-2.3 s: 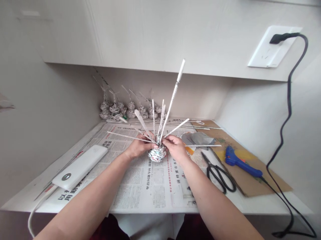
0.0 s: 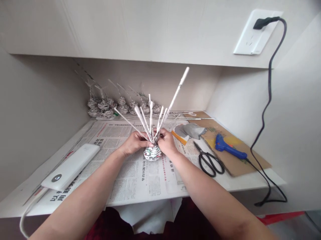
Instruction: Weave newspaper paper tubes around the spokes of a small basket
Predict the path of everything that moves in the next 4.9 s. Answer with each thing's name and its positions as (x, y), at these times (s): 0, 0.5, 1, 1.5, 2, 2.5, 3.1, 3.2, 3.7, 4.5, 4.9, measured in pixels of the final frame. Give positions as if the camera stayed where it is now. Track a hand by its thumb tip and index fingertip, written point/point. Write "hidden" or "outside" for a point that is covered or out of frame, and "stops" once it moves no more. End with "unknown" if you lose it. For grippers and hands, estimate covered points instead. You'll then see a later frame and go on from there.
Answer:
small woven newspaper basket with spokes: (152, 152) (150, 143) (149, 138) (149, 138) (148, 143) (148, 144) (148, 145) (148, 146) (141, 137) (148, 145) (150, 143)
left hand: (153, 146)/(153, 142) (149, 138)/(148, 135) unknown
right hand: (154, 133)/(151, 131) (158, 135)/(153, 125) (154, 135)/(152, 132) (156, 134)/(154, 134) (152, 135)/(155, 138) (153, 141)/(155, 143) (156, 140)/(154, 140) (156, 140)/(153, 140) (163, 134)/(158, 132) (153, 134)/(151, 132) (152, 134)/(153, 134)

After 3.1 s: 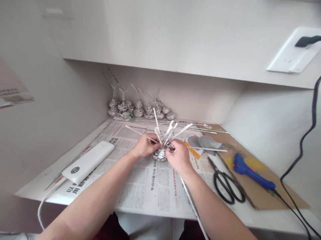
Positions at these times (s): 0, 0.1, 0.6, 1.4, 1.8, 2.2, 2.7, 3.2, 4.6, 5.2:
small woven newspaper basket with spokes: (161, 153) (161, 154) (155, 143) (161, 153) (163, 152) (163, 151) (162, 150) (163, 151) (161, 153) (162, 150)
left hand: (164, 147)/(163, 146) (165, 147)/(164, 145) (158, 137)/(153, 137) (164, 144)/(161, 142) (165, 146)/(164, 141) (164, 145)/(164, 141) (164, 144)/(162, 141) (165, 147)/(164, 143) (161, 148)/(161, 144) (163, 144)/(160, 142)
right hand: (170, 149)/(167, 148) (170, 149)/(167, 149) (177, 144)/(172, 141) (168, 143)/(166, 140) (167, 142)/(167, 143) (166, 143)/(167, 142) (165, 144)/(167, 143) (168, 142)/(169, 144) (166, 145)/(166, 144) (167, 146)/(164, 146)

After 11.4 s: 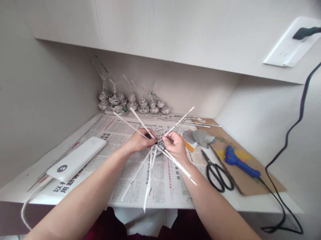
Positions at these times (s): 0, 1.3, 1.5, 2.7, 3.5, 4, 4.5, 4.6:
small woven newspaper basket with spokes: (159, 146) (159, 148) (158, 148) (159, 150) (151, 142) (152, 144) (150, 141) (151, 141)
left hand: (158, 141)/(157, 139) (162, 141)/(159, 142) (162, 143)/(158, 141) (160, 144)/(159, 142) (153, 134)/(151, 134) (155, 135)/(152, 135) (152, 132)/(149, 133) (150, 131)/(148, 132)
right hand: (163, 136)/(165, 139) (161, 137)/(164, 138) (161, 137)/(163, 138) (164, 141)/(166, 146) unknown

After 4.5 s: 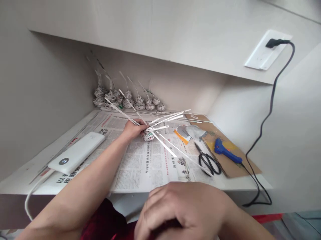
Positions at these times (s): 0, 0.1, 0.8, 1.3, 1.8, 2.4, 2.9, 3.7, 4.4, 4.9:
small woven newspaper basket with spokes: (148, 135) (148, 134) (152, 135) (152, 135) (152, 136) (156, 139) stops
left hand: (149, 126)/(147, 128) (148, 125)/(145, 126) (154, 127)/(152, 127) (153, 128)/(152, 128) (154, 134)/(155, 128) (155, 131)/(155, 131) (156, 138)/(153, 133) (158, 131)/(156, 131) stops
right hand: (154, 239)/outside (154, 185)/(147, 187) (156, 125)/(156, 129) (155, 127)/(155, 126) (156, 127)/(158, 132) (157, 130)/(158, 133) (156, 131)/(157, 134) (158, 128)/(158, 129) (157, 126)/(156, 126) (158, 136)/(159, 137)

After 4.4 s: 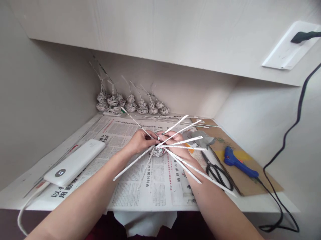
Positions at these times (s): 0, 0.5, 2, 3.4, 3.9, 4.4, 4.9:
right hand: (159, 136)/(158, 134) (160, 146)/(161, 146) (160, 139)/(161, 142) (163, 137)/(166, 138) (161, 137)/(166, 139) (161, 139)/(165, 141) (161, 140)/(163, 140)

